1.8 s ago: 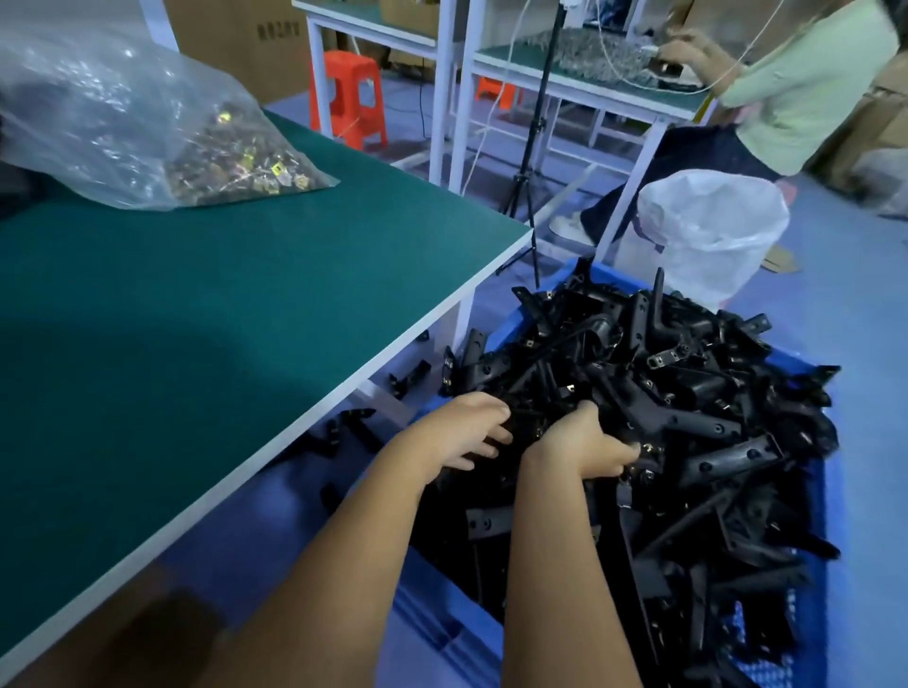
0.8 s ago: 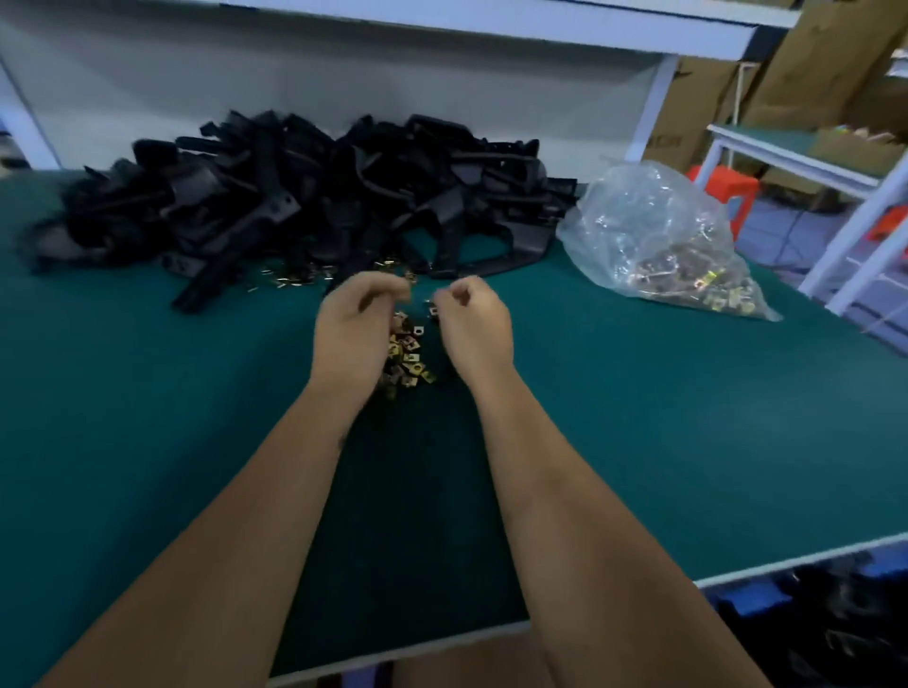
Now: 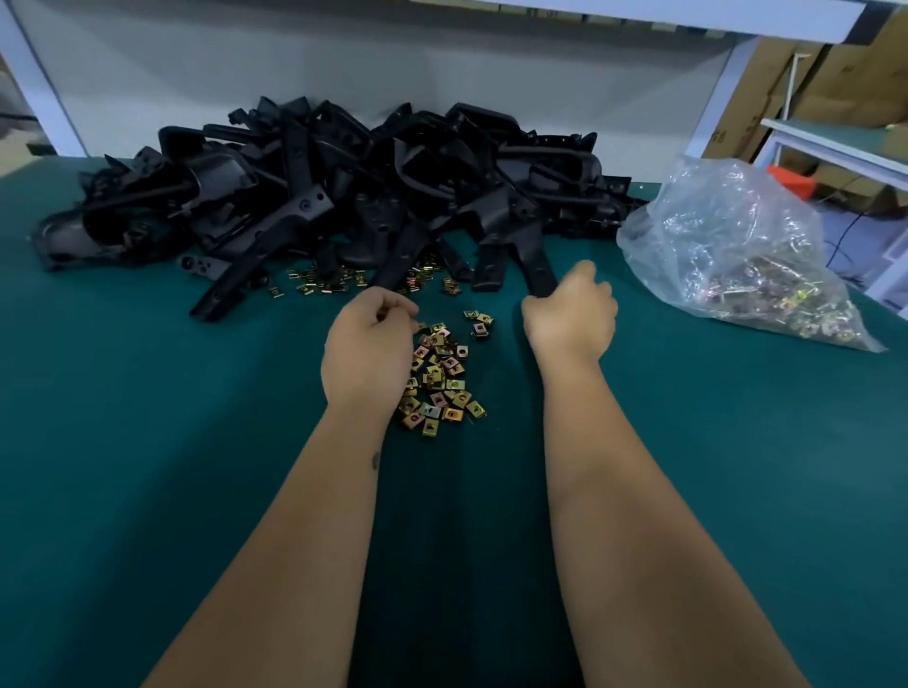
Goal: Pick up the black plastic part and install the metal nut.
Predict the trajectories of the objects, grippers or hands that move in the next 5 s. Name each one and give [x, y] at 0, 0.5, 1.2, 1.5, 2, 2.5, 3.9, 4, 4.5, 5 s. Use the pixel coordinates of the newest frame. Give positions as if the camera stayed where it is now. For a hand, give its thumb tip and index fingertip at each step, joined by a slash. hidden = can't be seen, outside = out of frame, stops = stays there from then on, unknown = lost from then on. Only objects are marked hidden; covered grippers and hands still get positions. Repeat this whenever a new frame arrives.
black plastic bracket: [533, 255] [463, 272] [361, 265] [352, 269] [341, 271] [363, 264] [362, 269] stops
brass clip nut: hidden hidden [472, 315] [469, 324] [438, 278] stops
left hand: [385, 314]/[416, 308] [355, 254]/[380, 252] [363, 286]/[370, 272] [367, 281]/[363, 274] [358, 267]/[369, 256] [404, 265]/[404, 263] [409, 280]/[390, 272] [413, 281]/[387, 270] [426, 288]/[390, 266] [421, 289]/[382, 270]
right hand: [541, 302]/[567, 285] [551, 273]/[563, 258] [489, 316]/[479, 290] [466, 321]/[461, 318] [438, 289]/[436, 270] [440, 280]/[437, 266] [430, 282]/[433, 268] [432, 280]/[436, 268] [441, 277]/[463, 265] [433, 276]/[456, 271]

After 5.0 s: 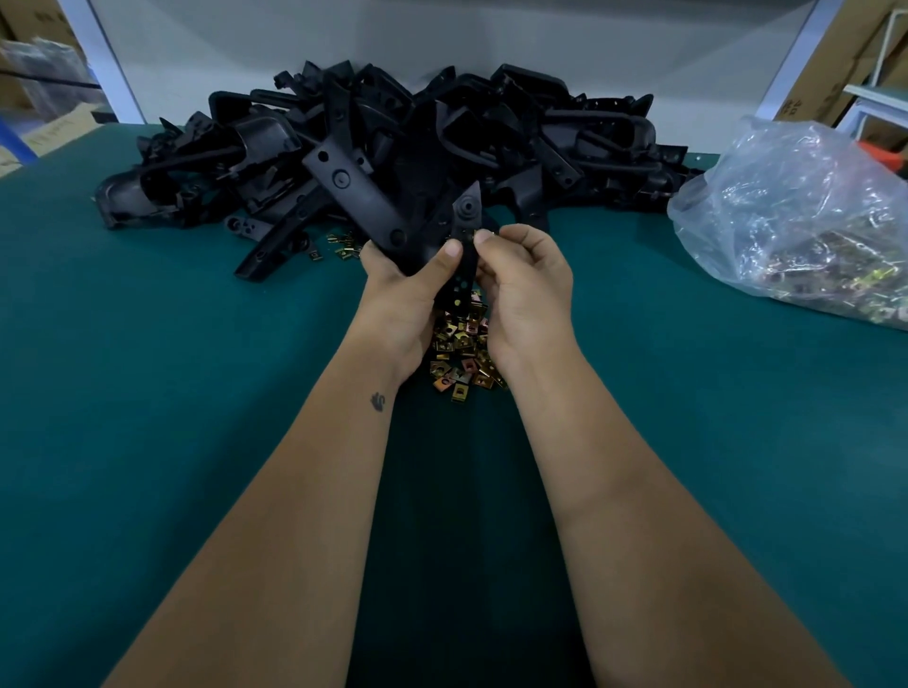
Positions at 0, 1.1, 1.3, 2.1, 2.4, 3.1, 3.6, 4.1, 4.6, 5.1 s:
black plastic bracket: [406, 233] [399, 232] [406, 231] [409, 229] [352, 238] [370, 241] [384, 234] [380, 226] [363, 230] [373, 225]
brass clip nut: [474, 236] [477, 241] [482, 246] [485, 233] [408, 219] [426, 223] [441, 238] [440, 241] [417, 230] [410, 197]
brass clip nut: hidden hidden hidden hidden hidden [464, 299] [475, 263] [483, 257] hidden hidden
brass clip nut: hidden hidden hidden hidden hidden hidden hidden hidden [458, 295] [467, 239]
left hand: [457, 253]/[419, 234] [442, 251]/[387, 235] [443, 256]/[404, 223] [436, 261]/[418, 237] [393, 271]/[383, 239] [402, 278]/[373, 250] [385, 272]/[337, 181] [386, 290]/[421, 239] [374, 293]/[396, 233] [395, 239]/[413, 216]
right hand: [470, 240]/[494, 235] [441, 237]/[440, 257] [445, 237]/[467, 279] [475, 221]/[484, 281] [525, 262]/[499, 257] [465, 293]/[459, 280] [481, 263]/[473, 242] [493, 263]/[477, 243] [459, 294]/[452, 276] [479, 246]/[466, 237]

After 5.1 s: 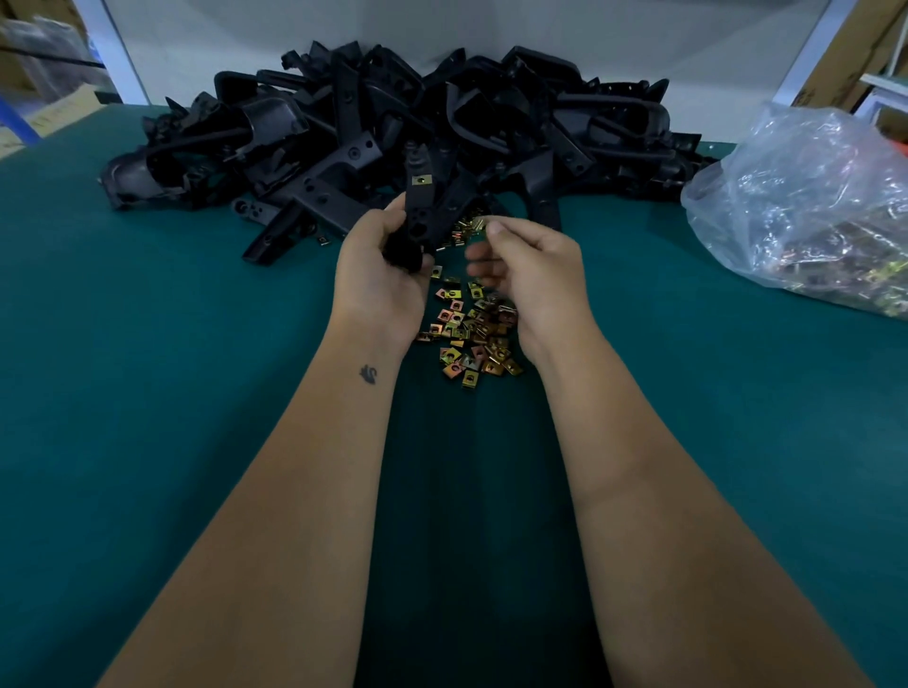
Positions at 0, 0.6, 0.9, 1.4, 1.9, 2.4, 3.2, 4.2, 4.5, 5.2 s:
black plastic bracket: [383, 209] [405, 209] [407, 201] [403, 195] [399, 196] [396, 207] [397, 208] stops
brass clip nut: [421, 180] [448, 172] [463, 171] [467, 181] [462, 184] [461, 199] [459, 180] [480, 198] [487, 207] [481, 188]
brass clip nut: [478, 224] [477, 218] [484, 221] [497, 219] [492, 224] [487, 238] [480, 226] hidden hidden [502, 234]
left hand: [405, 224]/[424, 200] [446, 234]/[460, 200] [469, 248]/[454, 190] [485, 259]/[455, 194] [469, 241]/[454, 195] [470, 251]/[447, 205] [458, 224]/[448, 196] [471, 231]/[468, 208] [474, 230]/[477, 220] [452, 220]/[465, 203]
right hand: [490, 232]/[478, 222] [484, 229]/[478, 214] [488, 229]/[484, 214] [488, 230]/[489, 209] [477, 235]/[483, 222] [473, 248]/[479, 238] [487, 224]/[485, 209] [469, 228]/[490, 197] [478, 226]/[487, 210] [472, 222]/[487, 231]

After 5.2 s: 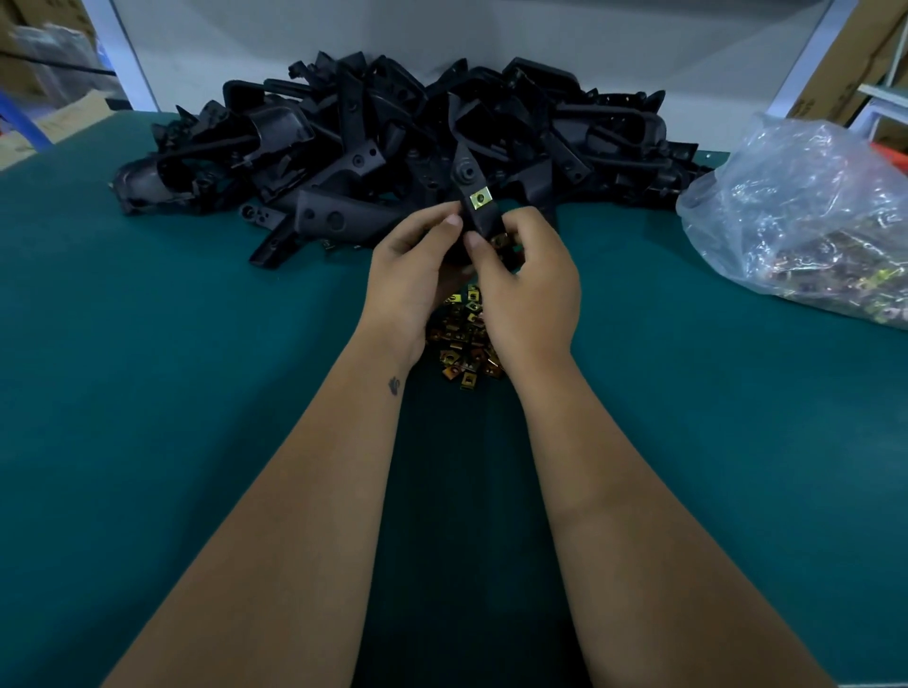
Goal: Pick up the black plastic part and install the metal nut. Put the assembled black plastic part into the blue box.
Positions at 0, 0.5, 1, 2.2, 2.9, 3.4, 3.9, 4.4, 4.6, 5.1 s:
black plastic bracket: [406, 218] [494, 238] [768, 291] outside hidden hidden hidden hidden hidden hidden
black plastic bracket: [533, 183] [533, 183] [533, 183] [533, 183] [533, 183] [533, 183] [558, 176] [501, 289] [452, 221] [423, 222]
brass clip nut: [481, 197] [552, 203] [852, 233] hidden hidden hidden hidden hidden hidden hidden
brass clip nut: [501, 241] [565, 238] [899, 269] hidden hidden hidden hidden hidden hidden hidden
left hand: [453, 227]/[465, 211] [502, 252]/[518, 206] [662, 236]/[607, 202] outside [577, 278]/[623, 272] [412, 258]/[442, 254] [411, 245]/[432, 235] [495, 274]/[514, 273] [444, 250]/[458, 218] [424, 249]/[427, 222]
right hand: [472, 229]/[486, 238] [524, 259]/[524, 251] [835, 304]/[847, 291] outside [660, 281]/[673, 249] [515, 265]/[523, 236] [617, 248]/[642, 228] [580, 218]/[590, 196] [614, 240]/[610, 225] [514, 242]/[533, 200]

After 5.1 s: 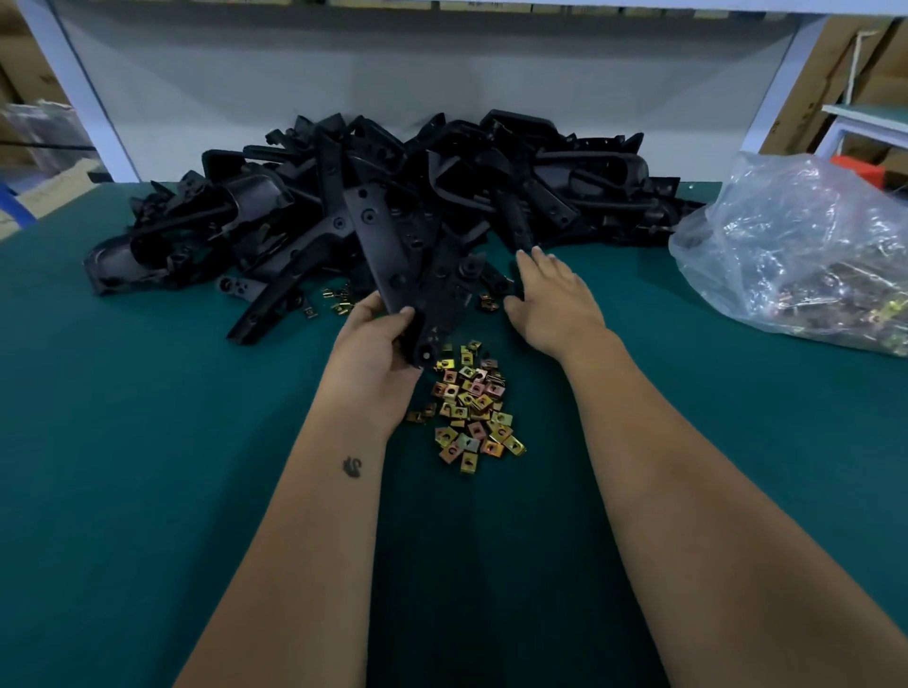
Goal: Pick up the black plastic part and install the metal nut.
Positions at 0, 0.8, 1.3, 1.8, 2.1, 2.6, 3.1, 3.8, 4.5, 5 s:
black plastic bracket: [409, 281] [393, 287] [393, 287] [375, 289] [388, 287] [396, 288] [403, 288] [408, 286] [404, 279] [415, 278]
brass clip nut: hidden hidden [484, 348] [483, 307] [480, 301] [481, 290] [471, 289] [475, 298] [471, 294] [470, 287]
left hand: [411, 314]/[412, 285] [397, 314]/[395, 296] [400, 311]/[403, 300] [399, 282]/[404, 297] [412, 287]/[404, 294] [417, 267]/[411, 282] [454, 287]/[413, 285] [449, 279]/[416, 277] [455, 282]/[407, 278] [448, 272]/[445, 273]
right hand: [505, 293]/[521, 249] [493, 350]/[475, 316] [494, 349]/[479, 335] [481, 317]/[490, 306] [486, 313]/[486, 292] [490, 296]/[486, 286] [472, 298]/[472, 285] [469, 304]/[474, 292] [469, 302]/[469, 306] [466, 290]/[474, 298]

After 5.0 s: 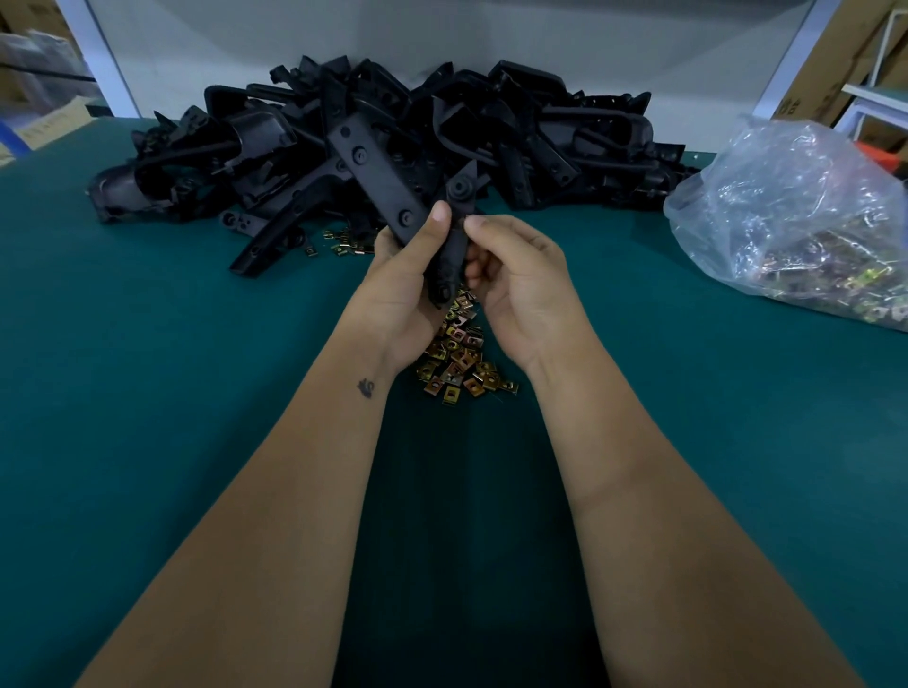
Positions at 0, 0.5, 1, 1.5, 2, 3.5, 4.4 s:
black plastic bracket: [413, 217] [411, 218] [399, 213] [406, 219] [356, 230] [371, 221] [364, 224]
brass clip nut: [464, 223] [465, 228] [469, 231] [477, 235] [404, 203] [432, 204] [422, 203]
brass clip nut: hidden hidden hidden hidden [504, 305] [503, 267] [467, 297]
left hand: [445, 210]/[442, 213] [452, 217]/[428, 214] [436, 246]/[415, 214] [447, 248]/[423, 208] [390, 264]/[382, 226] [410, 259]/[391, 228] [403, 257]/[386, 230]
right hand: [460, 227]/[467, 231] [457, 236]/[466, 240] [444, 227]/[461, 279] [451, 223]/[459, 276] [526, 281]/[506, 255] [505, 266]/[494, 258] [460, 296]/[465, 295]

